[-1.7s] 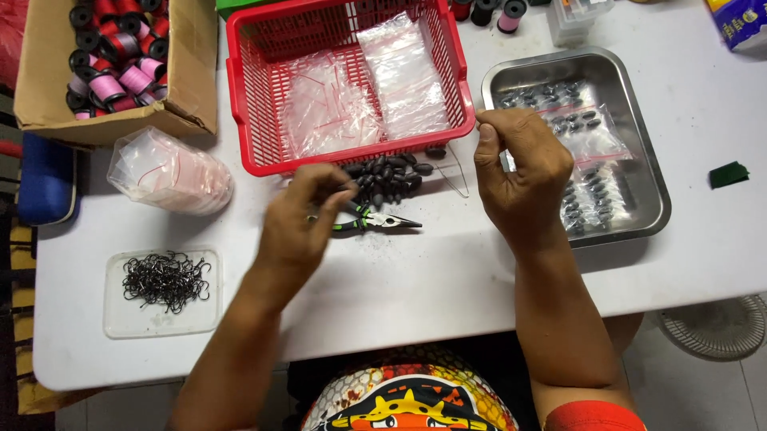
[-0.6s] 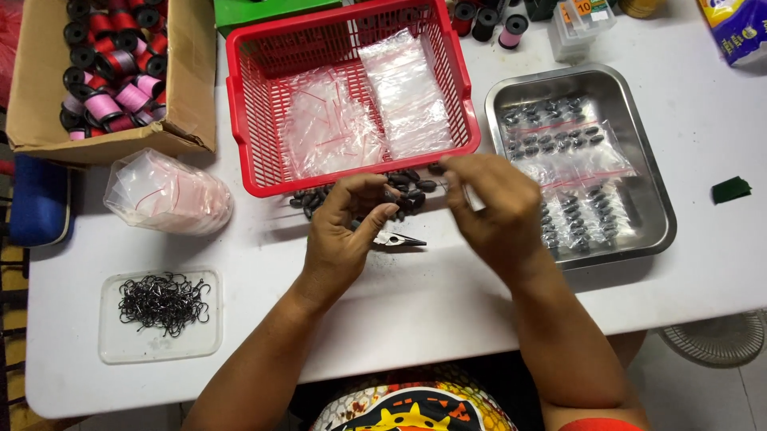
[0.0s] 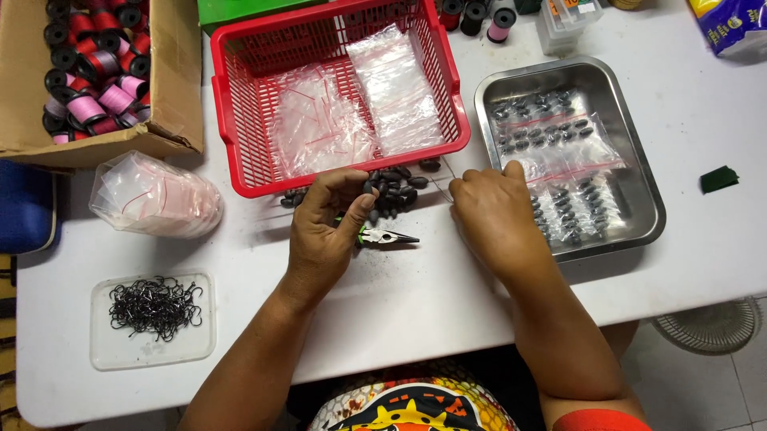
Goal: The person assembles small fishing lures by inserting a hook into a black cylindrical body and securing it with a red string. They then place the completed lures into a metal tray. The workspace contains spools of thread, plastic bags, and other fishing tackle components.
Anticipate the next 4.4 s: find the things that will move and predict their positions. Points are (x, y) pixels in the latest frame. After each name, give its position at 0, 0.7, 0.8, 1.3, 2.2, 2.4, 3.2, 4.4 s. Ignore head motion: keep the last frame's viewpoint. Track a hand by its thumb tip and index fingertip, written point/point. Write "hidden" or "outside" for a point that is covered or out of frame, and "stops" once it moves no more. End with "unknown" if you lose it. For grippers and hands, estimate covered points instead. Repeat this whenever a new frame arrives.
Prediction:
black oval sinker body: (368, 188) (369, 194) (372, 195) (377, 194) (370, 148) (379, 167) (379, 180) (394, 188)
thin bent wire: (448, 183) (442, 184) (445, 184) (468, 214) (451, 130) (441, 145) (403, 188) (412, 181)
left hand: (369, 196)/(366, 173) (374, 200)/(362, 179) (374, 201)/(364, 186) (378, 201)/(375, 184) (364, 147)/(369, 134) (384, 175)/(375, 153) (385, 183)/(377, 177) (397, 194)/(384, 174)
right hand: (460, 207)/(460, 202) (456, 200)/(459, 197) (460, 208)/(464, 199) (489, 205)/(482, 201) (466, 129)/(459, 122) (457, 138)/(450, 136) (417, 191)/(410, 181) (429, 170)/(420, 174)

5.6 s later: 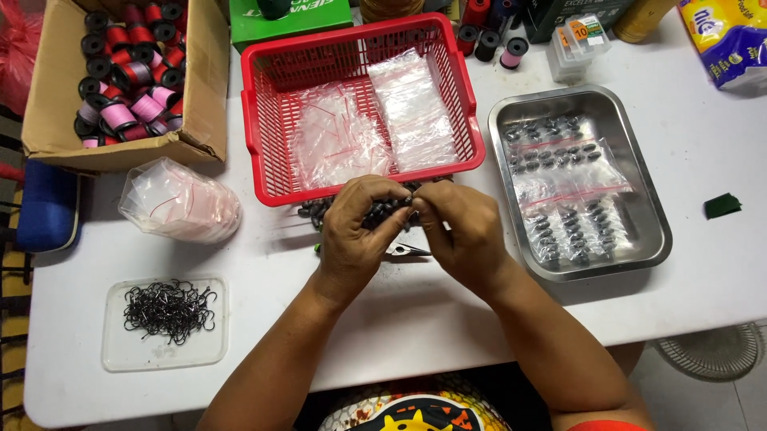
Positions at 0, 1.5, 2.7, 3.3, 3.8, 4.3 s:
black oval sinker body: (409, 201) (417, 202) (425, 203) stops
thin bent wire: (416, 206) (428, 202) (436, 199) stops
left hand: (410, 205)/(403, 193) (416, 203)/(414, 193) (420, 205)/(420, 194) (422, 202)/(424, 193) stops
right hand: (415, 199)/(410, 201) (438, 192)/(431, 198) (451, 194)/(437, 198) (459, 192)/(444, 197) (439, 198)/(429, 201) (454, 193)/(440, 197)

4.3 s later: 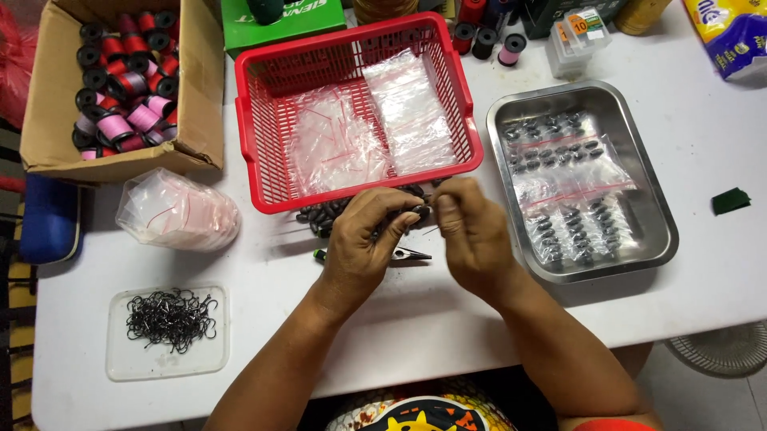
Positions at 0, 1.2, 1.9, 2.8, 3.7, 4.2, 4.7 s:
thin bent wire: (433, 206) (426, 218) (433, 216) (435, 225) stops
right hand: (449, 198)/(436, 202) (437, 196)/(424, 200) (445, 193)/(439, 194) (446, 179)/(428, 199) (425, 193)/(411, 207) stops

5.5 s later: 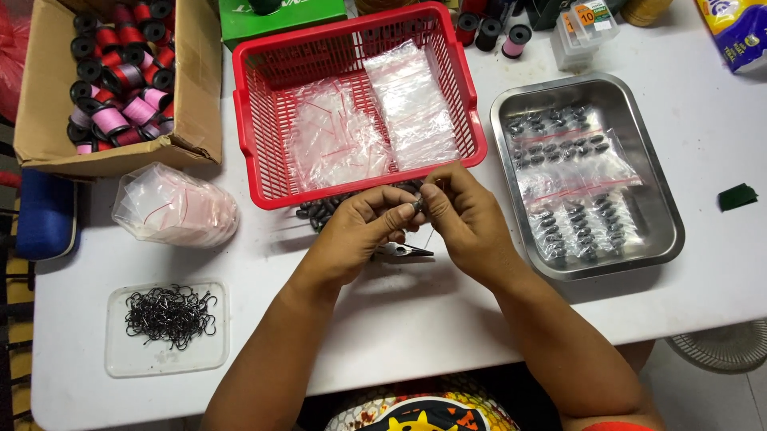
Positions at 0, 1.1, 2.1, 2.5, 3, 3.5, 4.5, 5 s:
thin bent wire: (431, 230) (436, 227) (432, 225) (434, 225) (430, 230) (437, 218) (440, 201) (441, 200)
right hand: (427, 183)/(417, 193) (427, 185)/(416, 201) (428, 185)/(416, 203) (435, 183)/(423, 206) (425, 191)/(417, 196) (449, 182)/(438, 192) (467, 182)/(449, 183) (465, 182)/(448, 184)

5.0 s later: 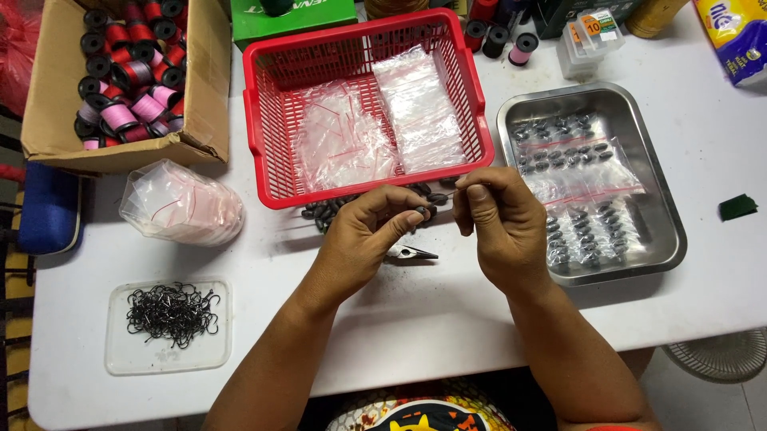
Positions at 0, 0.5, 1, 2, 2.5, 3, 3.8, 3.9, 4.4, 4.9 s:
thin bent wire: (452, 204) (452, 203) (451, 217) (438, 231) (455, 217) (439, 232) (446, 209) stops
right hand: (477, 186)/(459, 187) (468, 172)/(450, 179) (461, 173)/(444, 183) (440, 189)/(428, 203) (468, 175)/(450, 188) (439, 191)/(427, 204) (477, 175)/(462, 184) stops

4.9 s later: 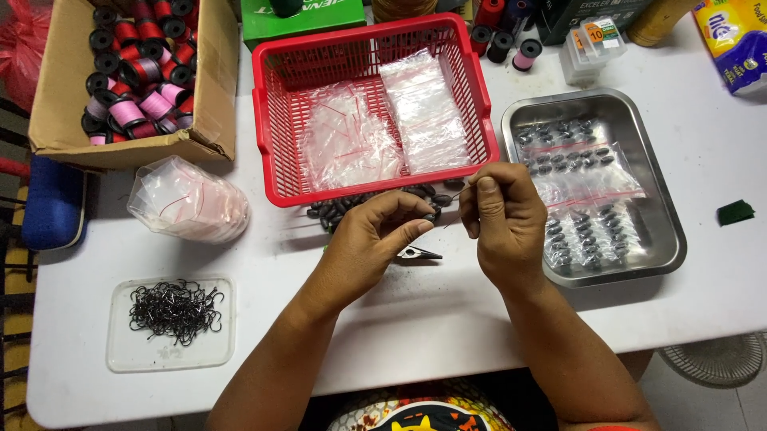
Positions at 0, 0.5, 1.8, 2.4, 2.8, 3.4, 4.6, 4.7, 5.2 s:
black oval sinker body: (434, 214) (434, 214) (433, 215) (434, 214) (434, 215) (430, 214) (414, 196) stops
thin bent wire: (457, 206) (457, 206) (468, 194) (457, 208) (456, 211) (443, 232) (438, 233) stops
left hand: (430, 221)/(432, 208) (428, 220)/(434, 209) (425, 217)/(432, 209) (429, 220)/(436, 210) (429, 219)/(436, 208) (434, 214)/(442, 210) (412, 200)/(415, 188) stops
right hand: (487, 176)/(471, 185) (487, 179)/(470, 187) (504, 164)/(490, 169) (485, 175)/(470, 183) (483, 177)/(466, 185) (446, 193)/(433, 199) (448, 204)/(438, 204) stops

